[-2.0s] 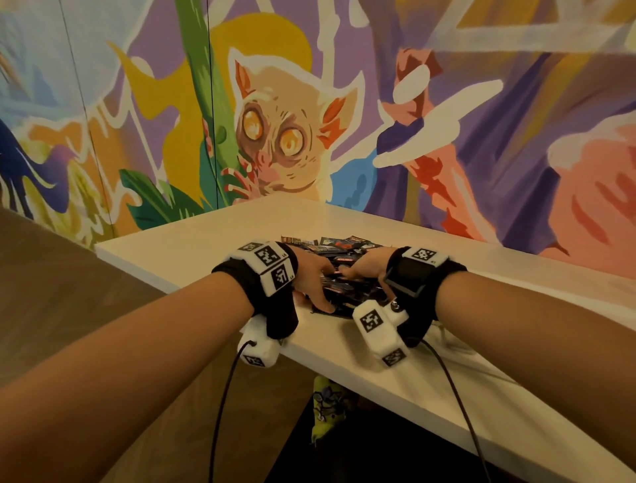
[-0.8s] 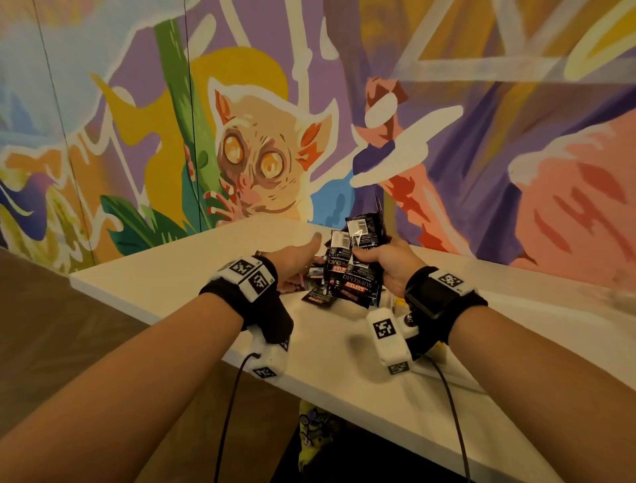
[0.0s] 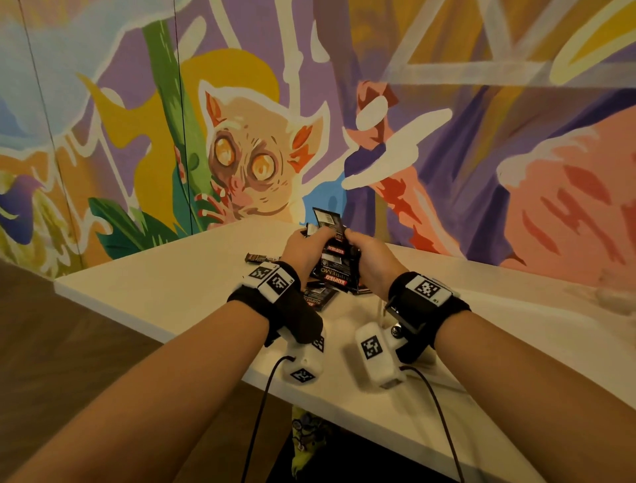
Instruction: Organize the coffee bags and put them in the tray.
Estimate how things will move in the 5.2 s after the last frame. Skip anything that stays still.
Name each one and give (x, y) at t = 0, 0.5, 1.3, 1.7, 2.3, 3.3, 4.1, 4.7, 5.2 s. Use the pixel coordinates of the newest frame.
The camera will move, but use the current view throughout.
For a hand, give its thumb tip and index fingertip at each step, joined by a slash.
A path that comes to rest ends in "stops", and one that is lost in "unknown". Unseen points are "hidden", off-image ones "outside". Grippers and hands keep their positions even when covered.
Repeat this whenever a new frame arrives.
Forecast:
first bunch of black coffee sachets: (335, 254) (340, 226) (393, 227) (401, 230) (409, 224) (417, 239) (400, 237) (404, 234) (409, 235)
black coffee sachet: hidden hidden (420, 246) (456, 246) (448, 295) stops
black coffee sachet: hidden hidden hidden hidden hidden (463, 244) (492, 262) (486, 294) (489, 286)
left hand: (339, 231)/(341, 236) (343, 218)/(324, 211) (398, 230)/(392, 218) (408, 233)/(401, 218) (411, 224)/(409, 210) (423, 241)/(424, 223) (407, 239)/(398, 223) (410, 233)/(404, 219) (414, 238)/(412, 222)
right hand: (342, 233)/(329, 238) (354, 247)/(343, 244) (427, 257)/(414, 237) (465, 254)/(453, 244) (500, 283)/(471, 284) (447, 246)/(443, 245) (499, 271)/(480, 264) (494, 299)/(470, 299) (478, 277)/(462, 275)

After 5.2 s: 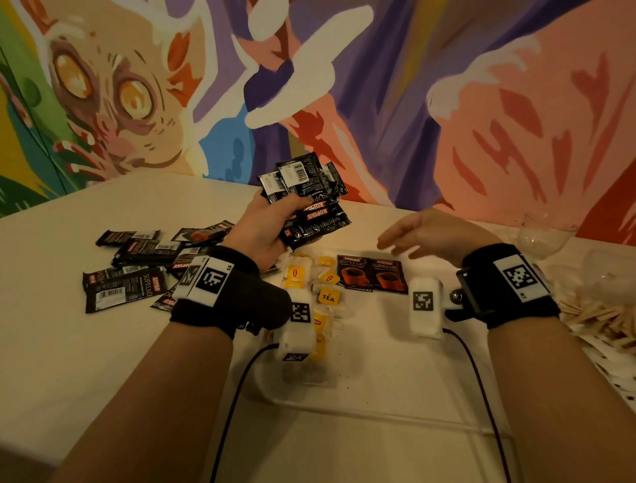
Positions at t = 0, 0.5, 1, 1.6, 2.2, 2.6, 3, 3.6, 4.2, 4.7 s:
first bunch of black coffee sachets: (305, 198) (325, 222) (308, 207) (296, 201) (323, 213) (310, 207) (310, 204) (321, 212) (335, 220) (296, 203)
black coffee sachet: hidden (349, 202) (383, 208) (354, 277) stops
black coffee sachet: hidden hidden hidden hidden (348, 193) (400, 222) (401, 281) (391, 284) stops
black coffee sachet: hidden hidden hidden hidden hidden hidden hidden hidden (369, 215) (367, 250)
left hand: (312, 202)/(309, 180) (341, 220)/(338, 193) (315, 197)/(311, 181) (299, 189)/(293, 177) (333, 197)/(333, 182) (315, 197)/(313, 183) (313, 191)/(312, 179) (325, 197)/(325, 186) (342, 213)/(340, 196) (298, 191)/(292, 176)
right hand: (393, 245)/(376, 243) (340, 207)/(358, 196) (386, 199)/(387, 203) (383, 282)/(356, 273) (342, 214)/(354, 203) (420, 230)/(405, 220) (409, 276)/(402, 281) (401, 221)/(394, 232) (371, 217)/(376, 202) (386, 256)/(381, 250)

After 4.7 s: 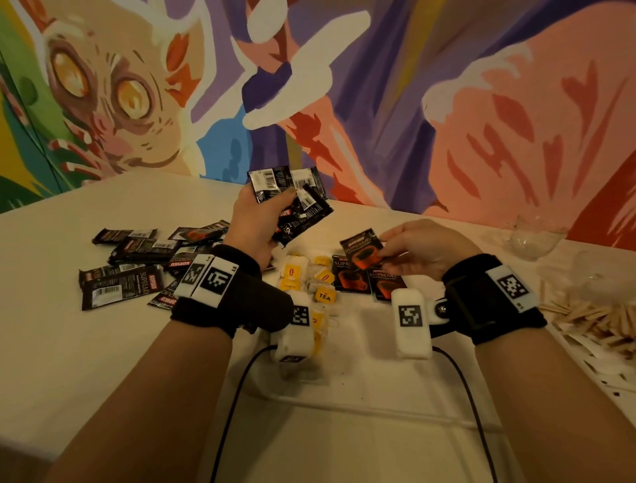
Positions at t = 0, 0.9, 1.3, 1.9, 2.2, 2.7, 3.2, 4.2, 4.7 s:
first bunch of black coffee sachets: (293, 202) (306, 205) (310, 207) (314, 209) (314, 210) (322, 214) (307, 201) (326, 212) (331, 219)
black coffee sachet: (363, 249) (351, 284) (351, 284) (358, 294) (357, 294) (357, 294) (357, 294) hidden hidden
black coffee sachet: hidden hidden hidden hidden hidden (328, 231) (367, 219) (355, 298) (355, 298)
left hand: (295, 190)/(289, 176) (309, 193)/(308, 180) (312, 197)/(314, 182) (317, 198)/(319, 184) (318, 199)/(320, 185) (327, 206)/(321, 189) (310, 196)/(304, 181) (334, 209)/(323, 191) (343, 206)/(334, 189)
right hand: (381, 255)/(376, 250) (395, 262)/(379, 259) (370, 293)/(330, 257) (365, 293)/(352, 263) (386, 293)/(375, 265) (362, 197)/(368, 208) (389, 219)/(390, 216) (358, 197)/(361, 197) (341, 206)/(347, 194)

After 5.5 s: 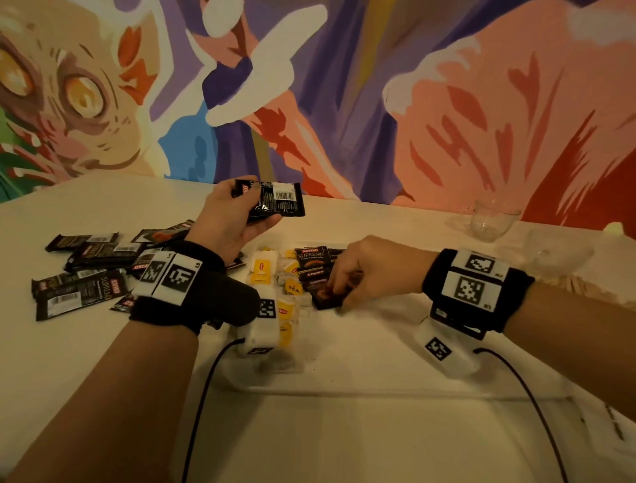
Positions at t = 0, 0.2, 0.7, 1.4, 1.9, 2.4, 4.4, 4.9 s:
black coffee sachet: hidden hidden (313, 211) (365, 288) (367, 286) (367, 286) hidden hidden
black coffee sachet: hidden hidden hidden (294, 205) (339, 238) (338, 300) hidden hidden
left hand: (257, 183)/(262, 179) (273, 198)/(275, 179) (299, 212)/(290, 178) (278, 208)/(284, 196) (326, 220)/(345, 206) (324, 267)/(316, 259) unknown
right hand: (337, 305)/(332, 295) (338, 286)/(332, 285) (316, 218)/(317, 190) (350, 296)/(360, 294) (346, 236)/(337, 229) (355, 262)/(350, 247) unknown

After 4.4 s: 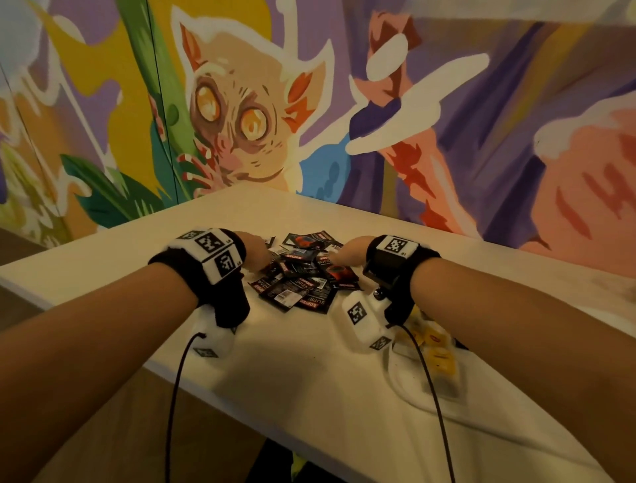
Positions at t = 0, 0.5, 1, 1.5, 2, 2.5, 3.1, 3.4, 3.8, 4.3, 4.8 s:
second bunch of black coffee sachets: hidden hidden (318, 268) (365, 208) (455, 218) (454, 222) (438, 230) (448, 227) (439, 230) (434, 230) (412, 229)

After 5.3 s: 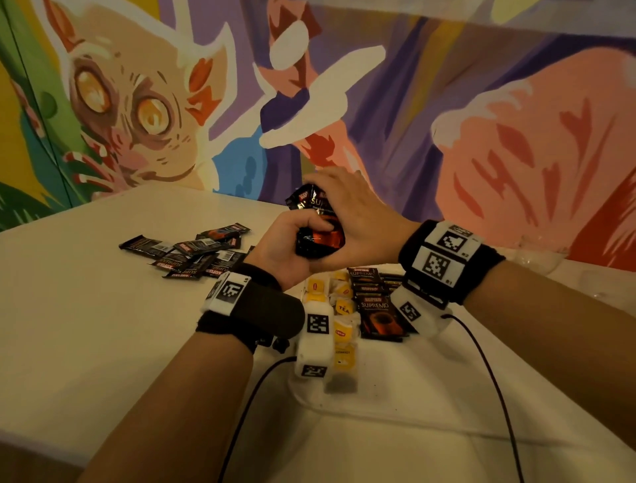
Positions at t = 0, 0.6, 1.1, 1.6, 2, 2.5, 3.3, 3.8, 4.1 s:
second bunch of black coffee sachets: (317, 221) (335, 229) (344, 252) (355, 257) (328, 224) (336, 225) (367, 265) (396, 283) (384, 277)
black coffee sachet: hidden (358, 224) (427, 318) (421, 324) stops
black coffee sachet: hidden hidden hidden (374, 259) (374, 257) (376, 287) (385, 334) stops
black coffee sachet: hidden hidden hidden hidden hidden hidden (393, 281) (437, 274) (420, 294)
left hand: (332, 230)/(344, 207) (354, 228)/(363, 215) (354, 248)/(363, 245) (374, 262)/(378, 253) (356, 239)/(351, 228) (365, 222)/(362, 228) (394, 273)/(397, 259) (424, 271)/(432, 279) (418, 299)/(410, 291)
right hand: (306, 267)/(301, 178) (366, 215)/(368, 209) (438, 307)/(432, 302) (384, 245)/(385, 251) (388, 273)/(381, 244) (397, 284)/(395, 284) (405, 259)/(401, 271) (439, 275)/(434, 266) (445, 256)/(434, 283)

